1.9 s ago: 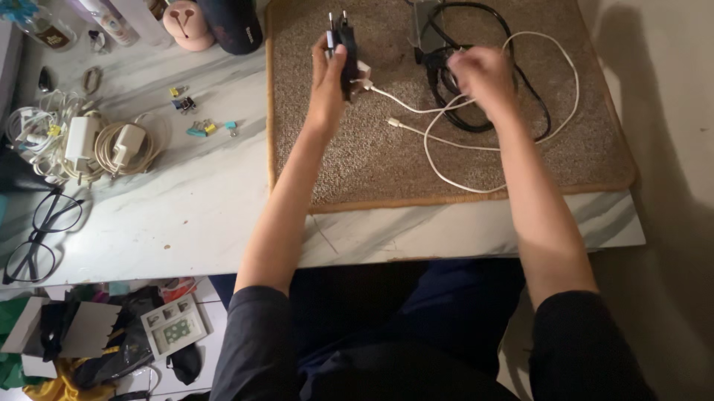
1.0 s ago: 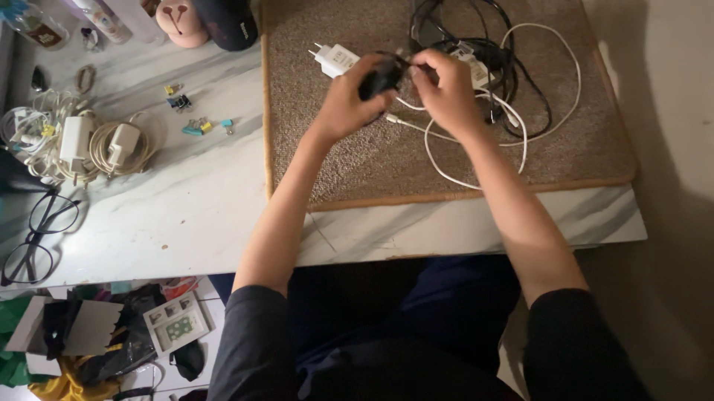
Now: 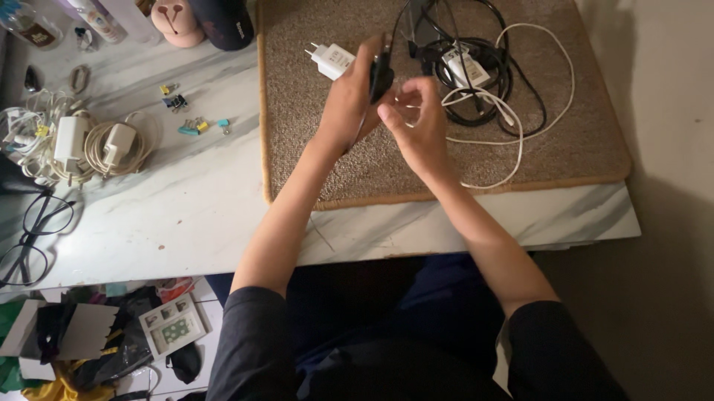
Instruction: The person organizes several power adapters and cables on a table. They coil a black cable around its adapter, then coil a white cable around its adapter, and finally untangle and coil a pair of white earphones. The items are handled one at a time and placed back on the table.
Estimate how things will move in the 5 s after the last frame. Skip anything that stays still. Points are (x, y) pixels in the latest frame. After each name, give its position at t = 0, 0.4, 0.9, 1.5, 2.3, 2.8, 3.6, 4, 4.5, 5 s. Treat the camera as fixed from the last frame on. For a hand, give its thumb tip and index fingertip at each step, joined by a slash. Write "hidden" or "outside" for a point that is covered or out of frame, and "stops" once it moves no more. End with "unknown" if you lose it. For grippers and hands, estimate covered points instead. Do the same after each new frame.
black charger with thin black cable: (380, 76) (394, 92) (383, 98) (382, 115) (363, 98) (359, 88) (350, 87) (363, 93) (368, 101) (376, 112)
left hand: (390, 91)/(376, 44) (399, 107)/(391, 69) (392, 114)/(381, 79) (387, 123)/(380, 86) (370, 105)/(361, 76) (349, 92)/(351, 69) (325, 83)/(348, 76) (339, 86)/(360, 68) (354, 95)/(367, 76) (374, 117)/(376, 96)
right hand: (379, 109)/(400, 90) (405, 99)/(401, 112) (417, 97)/(407, 111) (435, 72)/(421, 80) (391, 131)/(384, 141) (380, 155)/(371, 167) (396, 136)/(404, 146) (404, 119)/(414, 118) (411, 82)/(424, 82) (411, 86)/(418, 82)

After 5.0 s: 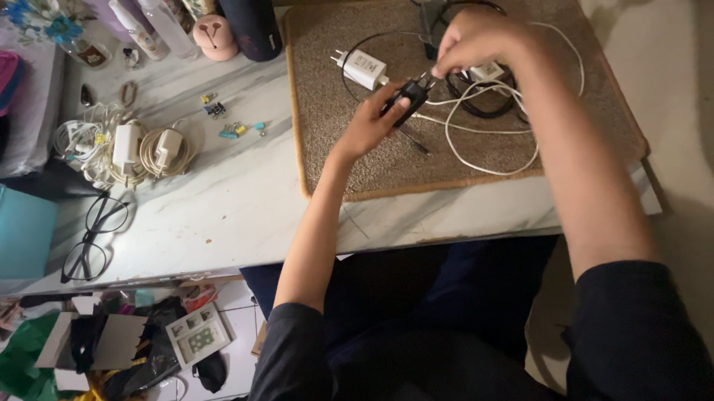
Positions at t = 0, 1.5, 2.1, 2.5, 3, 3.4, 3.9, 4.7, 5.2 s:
black charger with thin black cable: (408, 100) (371, 77) (369, 72) (372, 79) (357, 80) (390, 90) (384, 86) stops
left hand: (408, 104)/(408, 86) (362, 74)/(365, 60) (353, 73)/(360, 57) (348, 67)/(370, 57) (337, 70)/(360, 61) (374, 74)/(392, 69) (378, 76)/(380, 74) (369, 73)/(371, 76) (373, 74)/(374, 73)
right hand: (441, 75)/(446, 71) (378, 122)/(375, 134) (375, 125)/(375, 142) (390, 126)/(398, 134) (455, 80)/(464, 73) (455, 36)/(465, 37) (409, 57)/(401, 66) (381, 126)/(376, 136) (381, 126)/(377, 139)

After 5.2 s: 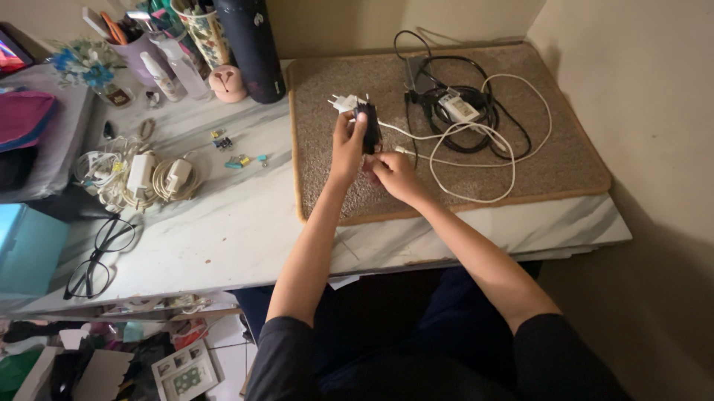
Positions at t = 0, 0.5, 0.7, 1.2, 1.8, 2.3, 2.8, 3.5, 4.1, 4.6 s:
black charger with thin black cable: (368, 127) (379, 127) (380, 127) (382, 129) (362, 115) (367, 114) (373, 123) (384, 145) (373, 125) (346, 113)
left hand: (362, 116)/(363, 116) (378, 129)/(373, 112) (381, 135)/(373, 111) (385, 142)/(379, 113) (348, 113)/(357, 101) (348, 112)/(367, 107) (356, 116)/(376, 118) (381, 145)/(387, 129) (382, 135)/(368, 114) (341, 114)/(338, 106)
right hand: (370, 161)/(366, 172) (375, 157)/(372, 171) (378, 157)/(374, 171) (377, 158)/(375, 172) (373, 162)/(372, 175) (385, 161)/(394, 172) (413, 147)/(425, 148) (416, 124)/(416, 120) (395, 108)/(394, 108) (368, 161)/(365, 167)

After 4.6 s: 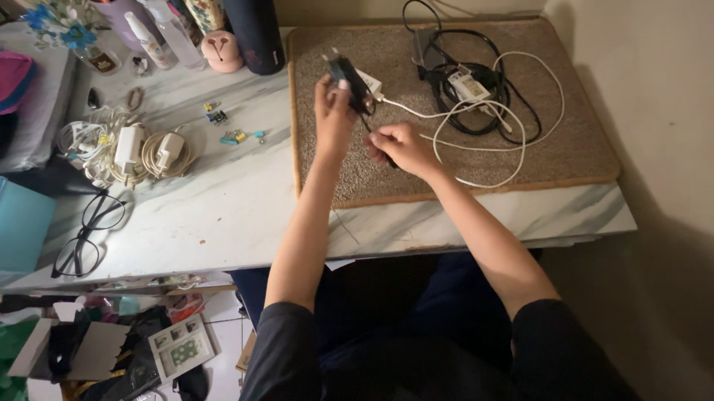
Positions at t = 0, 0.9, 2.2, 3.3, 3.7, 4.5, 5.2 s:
black charger with thin black cable: (350, 86) (370, 93) (371, 108) (375, 115) (374, 110) (381, 115) (380, 119)
left hand: (344, 86)/(341, 77) (357, 92)/(359, 73) (373, 109)/(376, 98) (374, 117)/(377, 104) (382, 118)/(366, 90) (388, 121)/(373, 93) (389, 127)/(373, 98)
right hand: (371, 139)/(368, 146) (397, 132)/(397, 129) (394, 99)/(391, 81) (394, 113)/(388, 109) (395, 113)/(388, 107) (405, 111)/(403, 102) (395, 116)/(403, 118)

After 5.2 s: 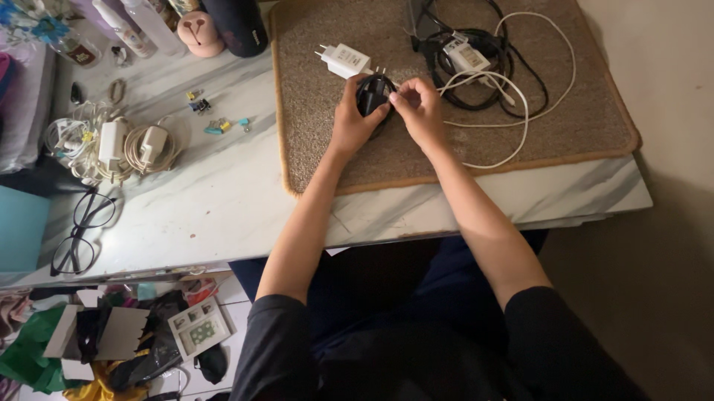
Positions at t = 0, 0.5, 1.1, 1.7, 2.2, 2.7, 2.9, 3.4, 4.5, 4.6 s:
black charger with thin black cable: (375, 98) (378, 97) (369, 98) (386, 84) (307, 78) (122, 122) (90, 133) (102, 142) (81, 131) (81, 130)
left hand: (386, 107)/(366, 76) (388, 111)/(366, 79) (380, 101)/(360, 79) (382, 100)/(367, 74) (296, 96)/(285, 70) (111, 144)/(78, 131) (74, 150)/(42, 144) (78, 150)/(58, 148) (92, 145)/(44, 129) (95, 142)/(50, 128)
right hand: (391, 95)/(400, 96) (416, 80)/(419, 85) (388, 108)/(386, 105) (404, 91)/(401, 91) (318, 79)/(316, 66) (134, 120)/(137, 107) (99, 132)/(101, 112) (108, 141)/(112, 120) (157, 115)/(159, 112) (167, 111)/(169, 109)

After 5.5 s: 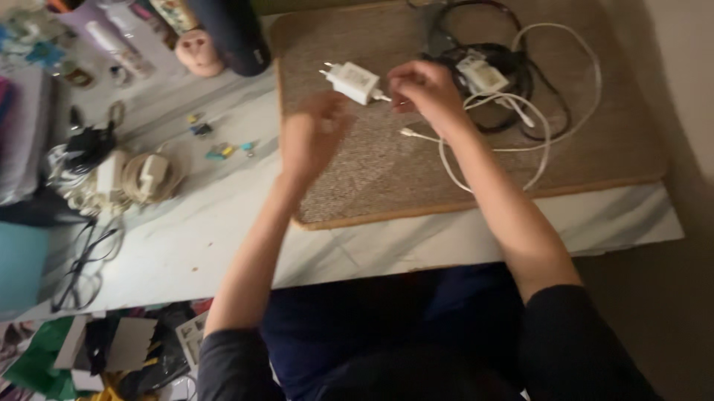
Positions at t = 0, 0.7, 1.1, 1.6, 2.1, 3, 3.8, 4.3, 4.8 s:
white charger with white cable: (354, 82) (354, 82) (354, 82) (354, 82) (354, 82) (354, 82) (354, 82) (370, 88) (383, 82)
white charger with thick white cable: (482, 76) (482, 76) (489, 76) (494, 63) (498, 66) (473, 101) (469, 115) (441, 106) (455, 146)
black power brick with thick cord: (474, 61) (474, 61) (474, 61) (474, 61) (487, 53) (504, 60) (501, 64) (505, 63) (510, 64)
left hand: (344, 119)/(336, 100) (459, 151)/(465, 123) (398, 64)/(404, 54) (405, 87)/(405, 74) (440, 114)/(442, 88) (490, 95)/(494, 67) (478, 126)/(504, 92) (453, 96)/(439, 112) (443, 68)/(455, 90)
right hand: (397, 84)/(392, 78) (539, 93)/(538, 88) (520, 78)/(517, 71) (498, 75)/(519, 52) (515, 67)/(518, 62) (497, 108)/(506, 97) (506, 87)/(528, 55) (506, 88)/(527, 53) (488, 104)/(492, 102)

